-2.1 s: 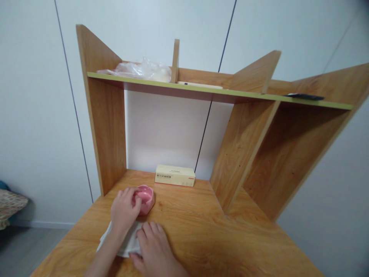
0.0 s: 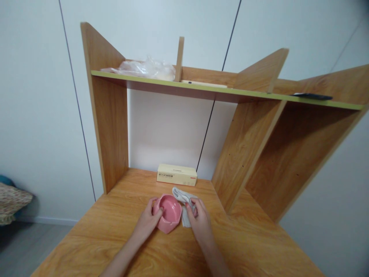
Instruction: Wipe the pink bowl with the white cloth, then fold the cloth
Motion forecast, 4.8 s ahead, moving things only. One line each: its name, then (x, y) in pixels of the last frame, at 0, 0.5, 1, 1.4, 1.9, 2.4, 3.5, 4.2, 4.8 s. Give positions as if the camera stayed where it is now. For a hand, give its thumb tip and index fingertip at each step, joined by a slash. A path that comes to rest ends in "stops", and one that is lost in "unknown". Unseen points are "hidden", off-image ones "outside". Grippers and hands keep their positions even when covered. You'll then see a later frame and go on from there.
pink bowl: (168, 213) (164, 212) (171, 213) (174, 215) (175, 217) (174, 215) (176, 216) (174, 210) (176, 216)
white cloth: (185, 205) (182, 206) (183, 212) (189, 212) (192, 206) (188, 212) (189, 207) (184, 214) (187, 204)
left hand: (161, 207)/(160, 200) (165, 211)/(162, 197) (170, 219)/(169, 199) (175, 227)/(175, 202) (175, 225)/(176, 203) (171, 224)/(174, 201) (175, 226)/(173, 199) (174, 222)/(167, 195) (174, 230)/(173, 202)
right hand: (188, 205)/(186, 204) (180, 212)/(179, 210) (181, 212)/(186, 199) (182, 213)/(188, 199) (184, 212)/(191, 195) (181, 211)/(190, 199) (188, 214)/(188, 199) (184, 209)/(185, 202) (187, 212)/(189, 195)

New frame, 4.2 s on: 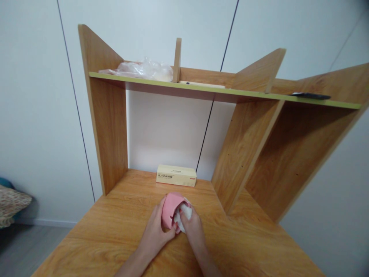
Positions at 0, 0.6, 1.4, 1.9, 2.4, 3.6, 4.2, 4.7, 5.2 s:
pink bowl: (173, 211) (176, 217) (172, 214) (176, 218) (176, 212) (177, 216) stops
white cloth: (184, 215) (187, 206) (184, 213) (186, 206) (189, 211) stops
left hand: (174, 224)/(167, 197) (174, 232)/(172, 203) (170, 224)/(167, 198) (177, 230)/(173, 203) (176, 225)/(166, 197) (174, 229)/(170, 206) (176, 229)/(174, 205) (176, 227)/(171, 201) (176, 229)/(173, 202)
right hand: (184, 210)/(184, 203) (186, 213)/(189, 196) (178, 215)/(180, 206) (186, 215)/(188, 197) (186, 211)/(186, 202) (188, 211)/(196, 197) unknown

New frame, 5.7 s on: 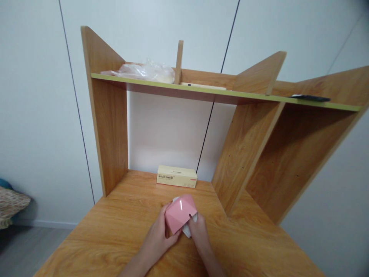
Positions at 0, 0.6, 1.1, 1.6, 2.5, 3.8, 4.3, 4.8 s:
white cloth: (187, 226) (185, 221) (185, 232) (187, 228) hidden (189, 220) (191, 217) (188, 220)
left hand: (177, 231)/(170, 204) (177, 228)/(167, 208) (172, 235)/(170, 214) (176, 232)/(170, 213) (178, 232)/(171, 212) (180, 231)/(168, 201) (175, 235)/(171, 207) (174, 233)/(169, 208)
right hand: (186, 212)/(183, 214) (185, 210)/(192, 201) (182, 210)/(185, 204) (188, 211)/(195, 201) unknown

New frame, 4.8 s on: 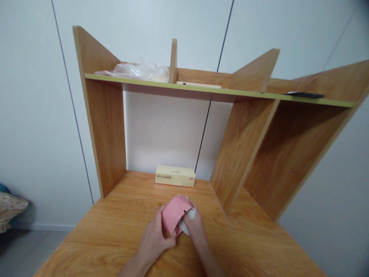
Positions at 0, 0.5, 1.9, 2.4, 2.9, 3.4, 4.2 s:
pink bowl: (176, 214) (174, 222) (178, 209) (176, 217) (169, 215) (163, 210) (175, 202)
white cloth: (186, 219) (185, 208) (185, 222) (185, 216) (187, 212) (182, 216) (177, 236)
left hand: (172, 233)/(167, 207) (171, 236)/(172, 208) (174, 228)/(166, 197) (172, 233)/(170, 203) (165, 214)/(165, 209) (155, 205)/(156, 216) (162, 210)/(162, 199)
right hand: (183, 209)/(186, 198) (185, 215)/(187, 197) (189, 211)/(190, 197) (186, 212)/(192, 198) (189, 205)/(195, 198) (189, 209)/(188, 211) (190, 199)/(185, 197)

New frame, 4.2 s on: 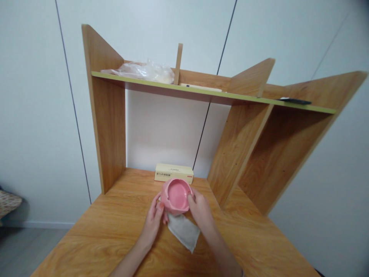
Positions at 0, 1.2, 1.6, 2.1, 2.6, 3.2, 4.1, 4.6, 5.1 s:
pink bowl: (176, 196) (205, 205) stops
white cloth: (184, 230) (184, 230) (177, 222) (184, 194) (182, 200) (189, 230) (175, 230) (170, 228) (169, 227)
left hand: (164, 203)/(163, 195) (160, 209)/(164, 206) (160, 209)/(164, 204) (162, 212)/(162, 200) (165, 215)/(165, 200) (161, 228)/(168, 209) (159, 213)/(163, 214) (151, 204)/(153, 208) (158, 212)/(161, 218)
right hand: (190, 194)/(184, 193) (197, 221)/(199, 225) (197, 233)/(197, 231) (204, 185)/(201, 184) (205, 176)/(204, 173) (218, 218)/(220, 219) (185, 205)/(183, 198) (157, 208)/(157, 205) (185, 225)/(187, 224)

